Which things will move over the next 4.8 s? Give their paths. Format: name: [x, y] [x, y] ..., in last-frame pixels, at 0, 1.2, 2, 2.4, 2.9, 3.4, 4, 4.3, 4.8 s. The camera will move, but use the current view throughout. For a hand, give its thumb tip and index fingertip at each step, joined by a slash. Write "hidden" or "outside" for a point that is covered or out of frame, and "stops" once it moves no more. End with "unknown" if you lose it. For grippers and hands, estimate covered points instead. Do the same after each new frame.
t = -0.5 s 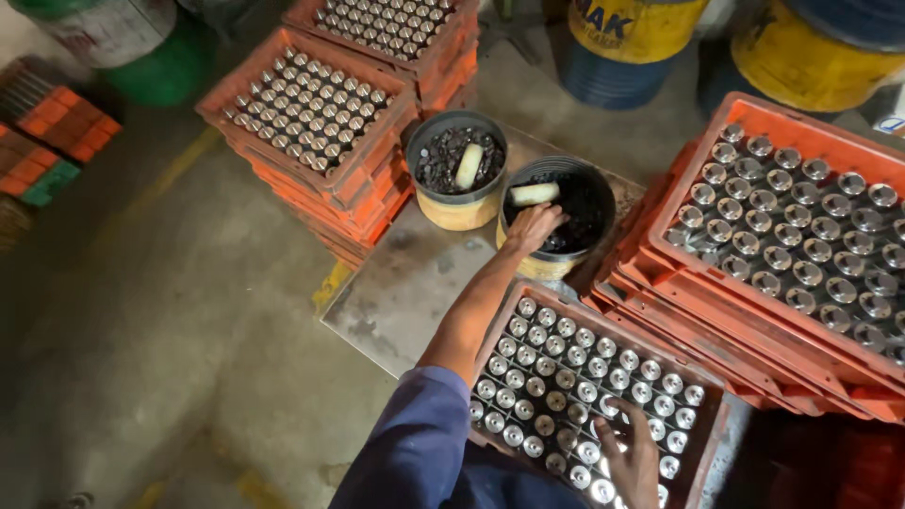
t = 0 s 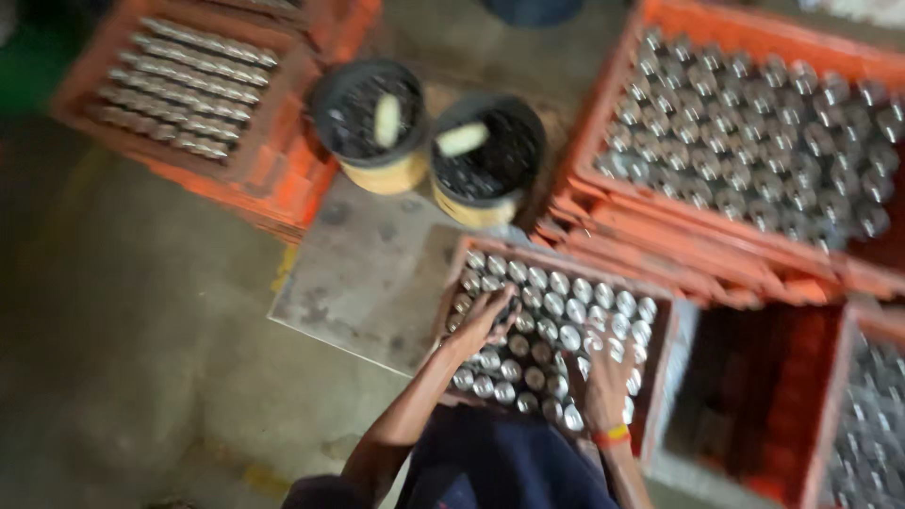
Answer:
handful of small black plastic caps: [499, 317] [510, 377] [531, 399] [524, 392] [559, 411] [524, 392] [543, 406] [515, 421] [557, 439]
small black plastic cap: hidden hidden [622, 375] [638, 340] stops
small black plastic cap: hidden hidden hidden hidden hidden hidden [581, 402] [632, 394] [632, 392]
left hand: [508, 289]/[514, 305] [509, 353]/[521, 363] [539, 373]/[550, 376] [527, 365]/[543, 371] [570, 404]/[573, 383] [529, 372]/[536, 375] [557, 395]/[561, 397] [519, 391]/[528, 406] [574, 433]/[584, 423]
right hand: [560, 373]/[591, 325] [655, 321]/[652, 311] [625, 381]/[620, 373] [649, 350]/[643, 342] [561, 420]/[566, 387] [646, 376]/[638, 365] [587, 412]/[586, 399] [636, 414]/[636, 392] [566, 447]/[564, 420]

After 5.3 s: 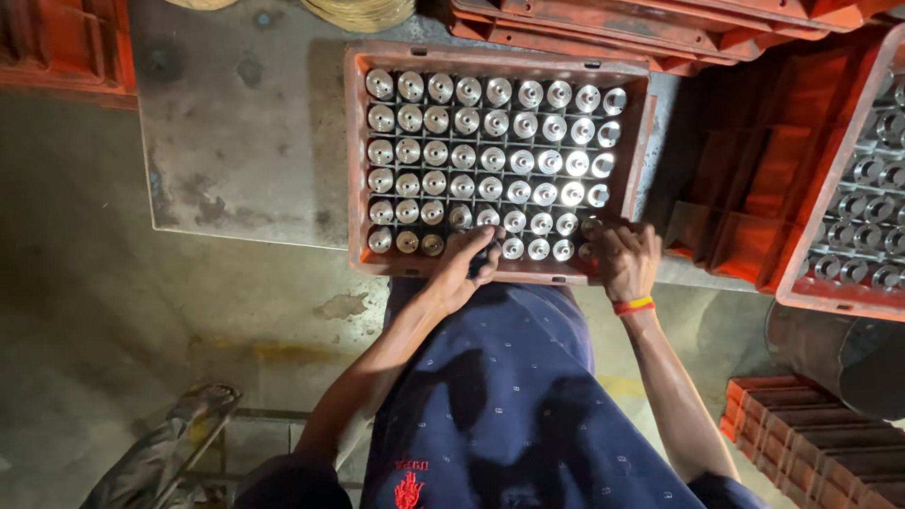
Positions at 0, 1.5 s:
handful of small black plastic caps: [481, 259] [457, 241]
left hand: [490, 232]/[500, 239] [459, 226]/[471, 199]
right hand: [594, 246]/[594, 235] [555, 235]/[563, 213]

